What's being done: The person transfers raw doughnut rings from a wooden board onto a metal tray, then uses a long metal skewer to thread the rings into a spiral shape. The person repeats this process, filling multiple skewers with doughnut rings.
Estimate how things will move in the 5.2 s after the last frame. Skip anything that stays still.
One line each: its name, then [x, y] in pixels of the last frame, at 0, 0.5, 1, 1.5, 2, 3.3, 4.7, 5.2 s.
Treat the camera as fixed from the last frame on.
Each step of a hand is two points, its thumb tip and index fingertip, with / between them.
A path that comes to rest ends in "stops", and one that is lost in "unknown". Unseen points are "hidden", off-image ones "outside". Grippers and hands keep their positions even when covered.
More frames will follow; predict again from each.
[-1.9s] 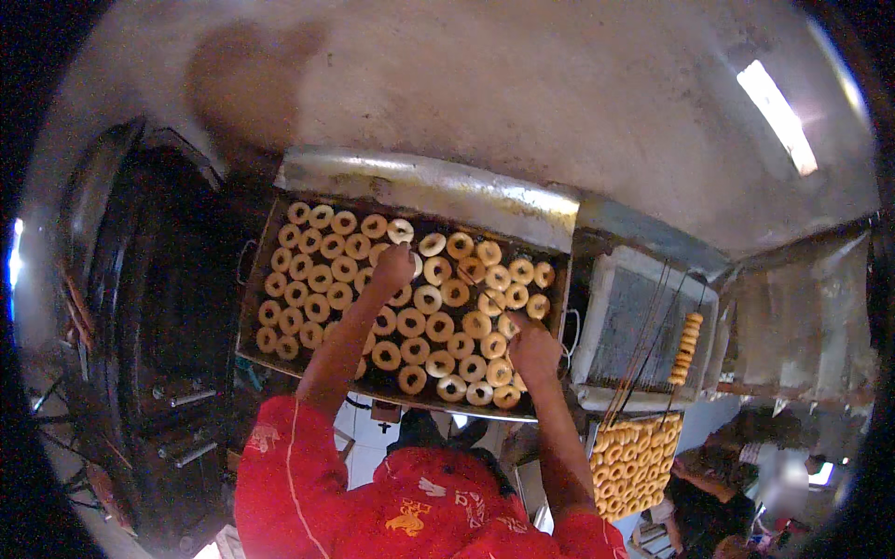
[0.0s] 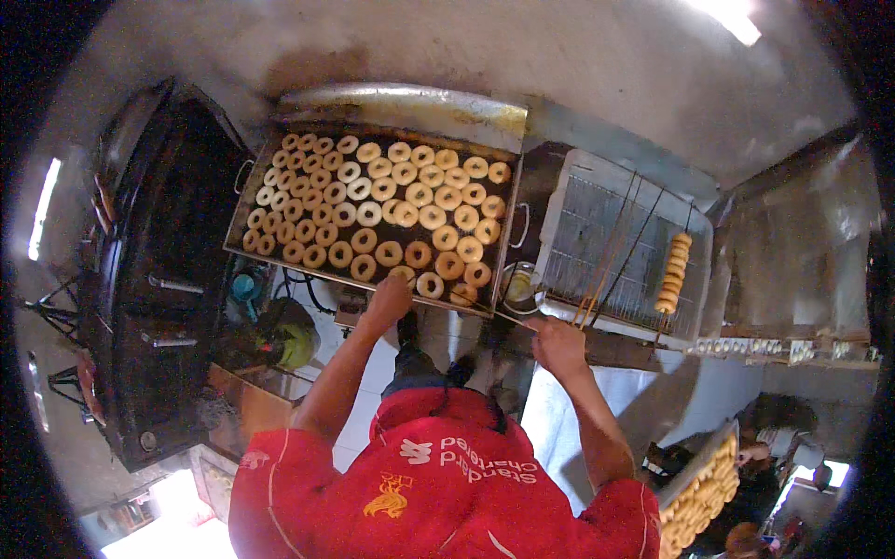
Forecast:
long metal skewer: [501, 314] [437, 228] [400, 185] [414, 215] [434, 269] [352, 153] [383, 218] [413, 267]
short turning stick: [410, 274] [387, 208] [353, 176] [355, 209] [377, 241] [331, 149] [330, 210] [362, 246]
left hand: [405, 292]/[402, 287] [377, 224]/[373, 228] [343, 191]/[341, 192] [354, 226]/[351, 220] [372, 263]/[370, 255] [322, 159]/[318, 162] [329, 235]/[327, 227] [350, 262]/[348, 254]
right hand: [538, 339]/[530, 323] [479, 267]/[469, 247] [432, 210]/[425, 196] [452, 247]/[448, 232] [480, 305]/[473, 289] [373, 175]/[369, 162] [416, 252]/[407, 236] [453, 296]/[446, 282]

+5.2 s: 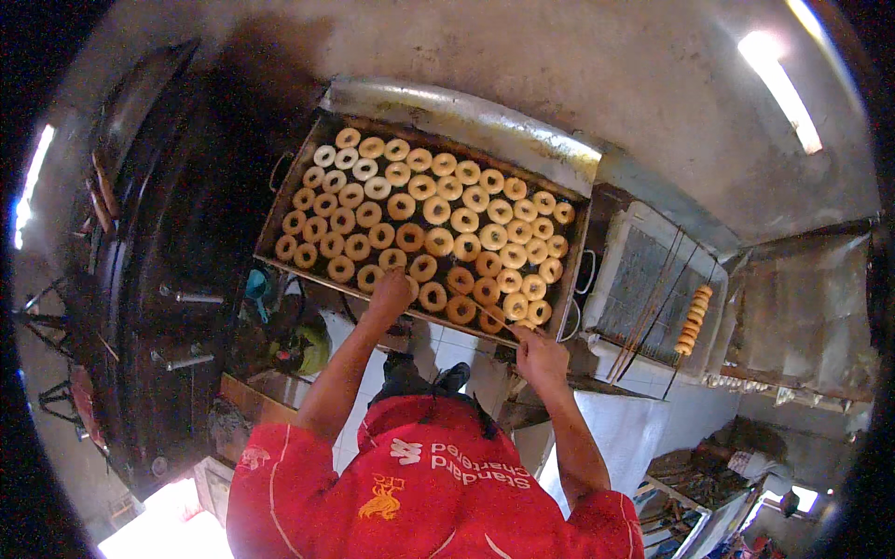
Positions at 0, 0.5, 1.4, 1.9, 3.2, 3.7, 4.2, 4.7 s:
long metal skewer: [488, 313] [495, 318] [385, 180] [395, 202] [465, 298] [432, 273] [373, 230] [359, 219]
short turning stick: [417, 271] [396, 296] [350, 170] [327, 195] [384, 262] [337, 238] [334, 217] [315, 214]
left hand: [403, 288]/[400, 278] [381, 295]/[380, 287] [341, 183]/[336, 187] [324, 210]/[319, 203] [383, 285]/[381, 280] [343, 261]/[342, 256] [324, 223]/[322, 220] [302, 226]/[300, 220]
right hand: [527, 347]/[521, 332] [538, 342]/[529, 326] [431, 205]/[421, 193] [429, 218]/[420, 204] [507, 325]/[501, 310] [487, 309]/[476, 293] [420, 256]/[411, 240] [399, 237]/[388, 224]

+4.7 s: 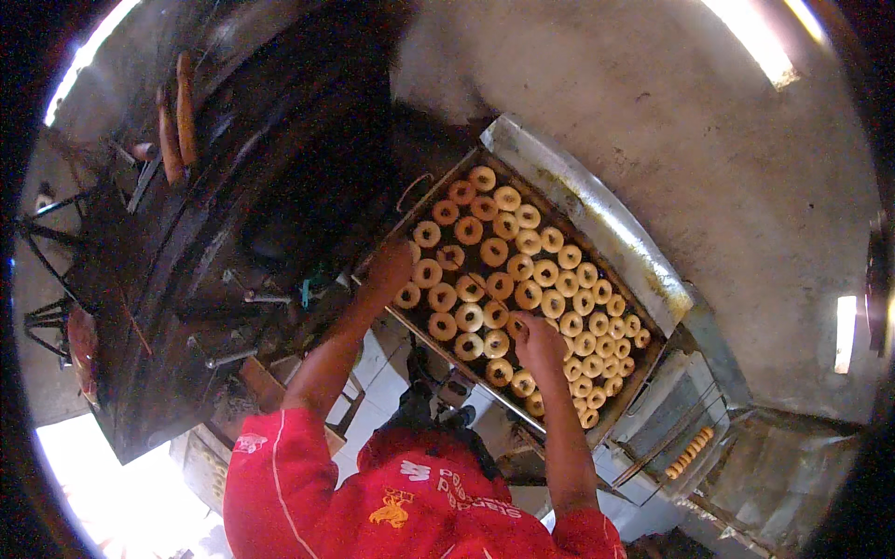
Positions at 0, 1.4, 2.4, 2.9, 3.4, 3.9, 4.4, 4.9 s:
long metal skewer: [489, 295] [512, 389] [475, 335] [452, 316] [461, 352] [300, 418] [486, 543] [520, 530]
short turning stick: [424, 247] [422, 302] [404, 246] [350, 300] [300, 463] hidden hidden hidden
left hand: [404, 254]/[403, 245] [415, 320]/[412, 316] [387, 260]/[386, 257] [337, 324]/[339, 312] [301, 477]/[295, 464] [269, 507]/[270, 495] [282, 481]/[281, 464] [370, 457]/[373, 436]
right hand: [525, 332]/[517, 314] [542, 424]/[539, 407] [503, 373]/[497, 356] [493, 344]/[487, 329] [495, 381]/[492, 365] [332, 449]/[330, 440] [290, 430]/[291, 422] [554, 467]/[559, 464]

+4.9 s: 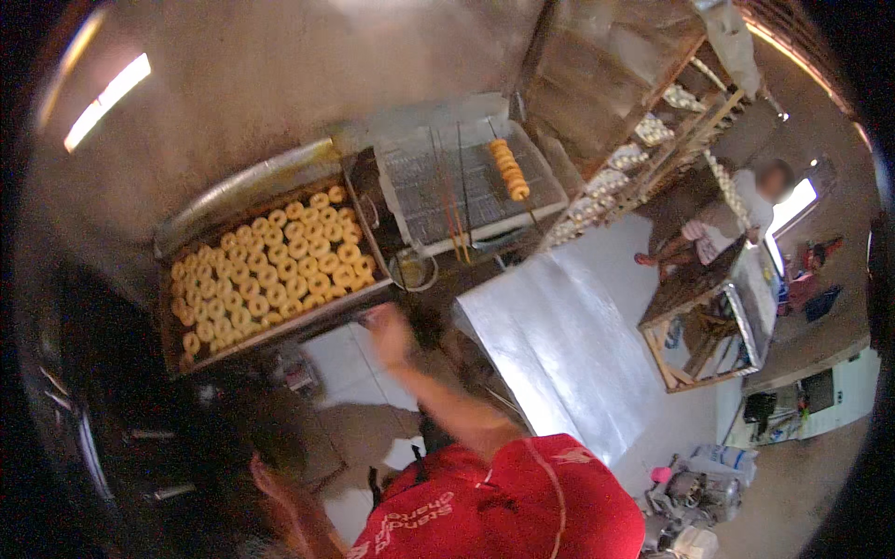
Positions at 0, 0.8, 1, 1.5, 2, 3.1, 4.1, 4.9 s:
long metal skewer: [484, 383] [452, 297] [432, 322] [424, 322] [400, 300] [382, 282] [358, 238] [366, 264]
short turning stick: hidden [325, 286] [342, 267] [351, 268] [343, 225] [318, 226] [310, 200] [308, 238]
left hand: [262, 456]/[260, 446] [313, 299]/[312, 298] [330, 274]/[328, 277] [339, 268]/[337, 272] [334, 231]/[329, 235] [309, 226]/[307, 229] [299, 202]/[297, 204] [303, 241]/[300, 244]
right hand: [380, 315]/[381, 310] [467, 316]/[465, 306] [494, 366]/[484, 350] [494, 366]/[485, 355] [451, 371]/[444, 353] [442, 341]/[436, 326] [415, 298]/[411, 284] [444, 307]/[435, 294]

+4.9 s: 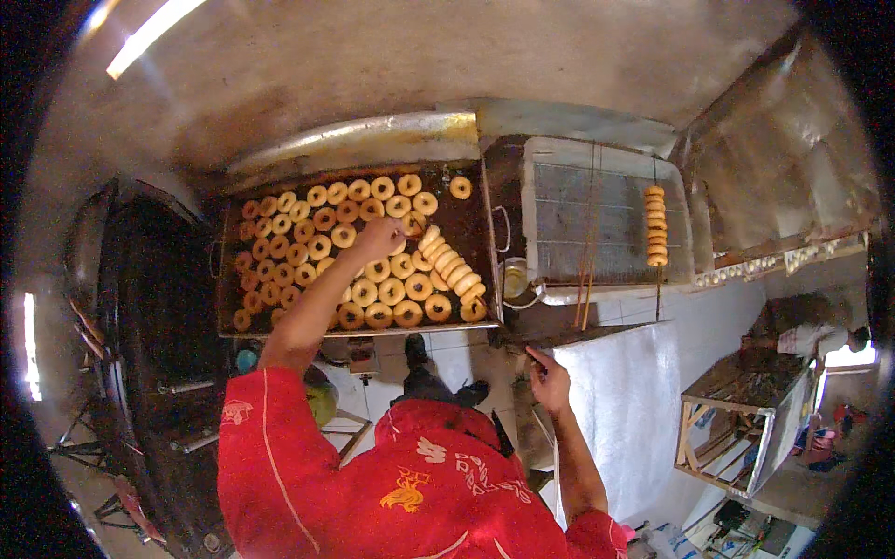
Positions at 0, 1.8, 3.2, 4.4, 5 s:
long metal skewer: [473, 291] [461, 297] [439, 275] [426, 261] [438, 282]
short turning stick: [411, 232] [384, 250] [358, 214] [356, 197] [346, 246]
left hand: [405, 235]/[400, 236] [373, 258]/[369, 258] [347, 219]/[343, 221] [346, 191]/[344, 195] [336, 249]/[334, 246]
right hand: [539, 371]/[535, 354] [536, 354]/[536, 342] [513, 339]/[513, 327] [486, 323]/[487, 312] [513, 330]/[516, 326]

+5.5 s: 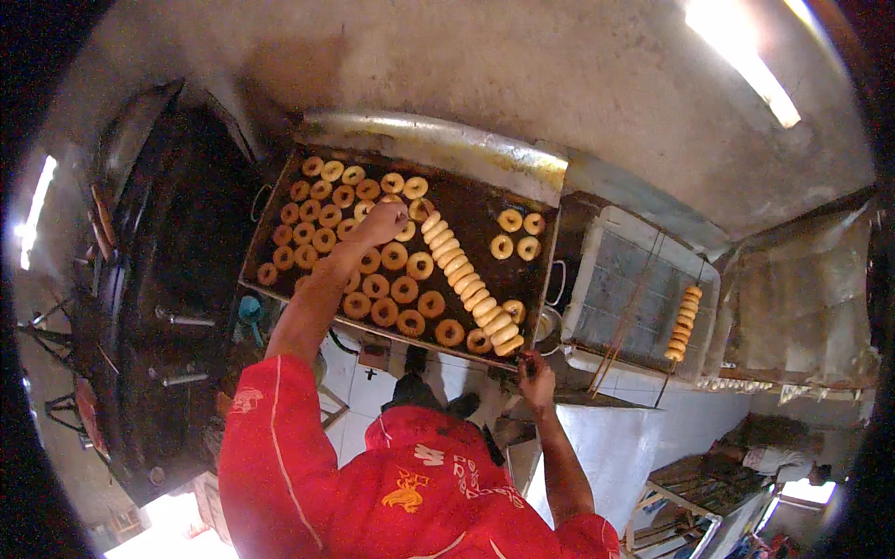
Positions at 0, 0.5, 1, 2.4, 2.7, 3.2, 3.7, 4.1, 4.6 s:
long metal skewer: [471, 289] [448, 259] [462, 307] [380, 213] [448, 244] [662, 314] stops
short turning stick: [414, 210] [377, 189] [389, 232] [223, 380] [319, 327] [439, 332] [483, 337] [467, 338] [482, 336]
long brownish skewer: [628, 316] [628, 316] [628, 316] [628, 316] [628, 316] [628, 316] [628, 316] [639, 318] [562, 438]
left hand: [407, 218]/[401, 220] [366, 187]/[364, 189] [379, 231]/[378, 228] [217, 394]/[223, 393] [303, 340]/[308, 339] [431, 337]/[429, 333] [472, 343]/[466, 337] [447, 344]/[444, 337] [469, 337]/[464, 334]
right hand: [521, 365]/[526, 355] [513, 346]/[517, 339] [527, 373]/[535, 371] [436, 313]/[446, 318] [458, 334]/[460, 342] [631, 362]/[630, 368] [614, 363]/[618, 368] [604, 358]/[610, 354] [577, 513]/[577, 488]

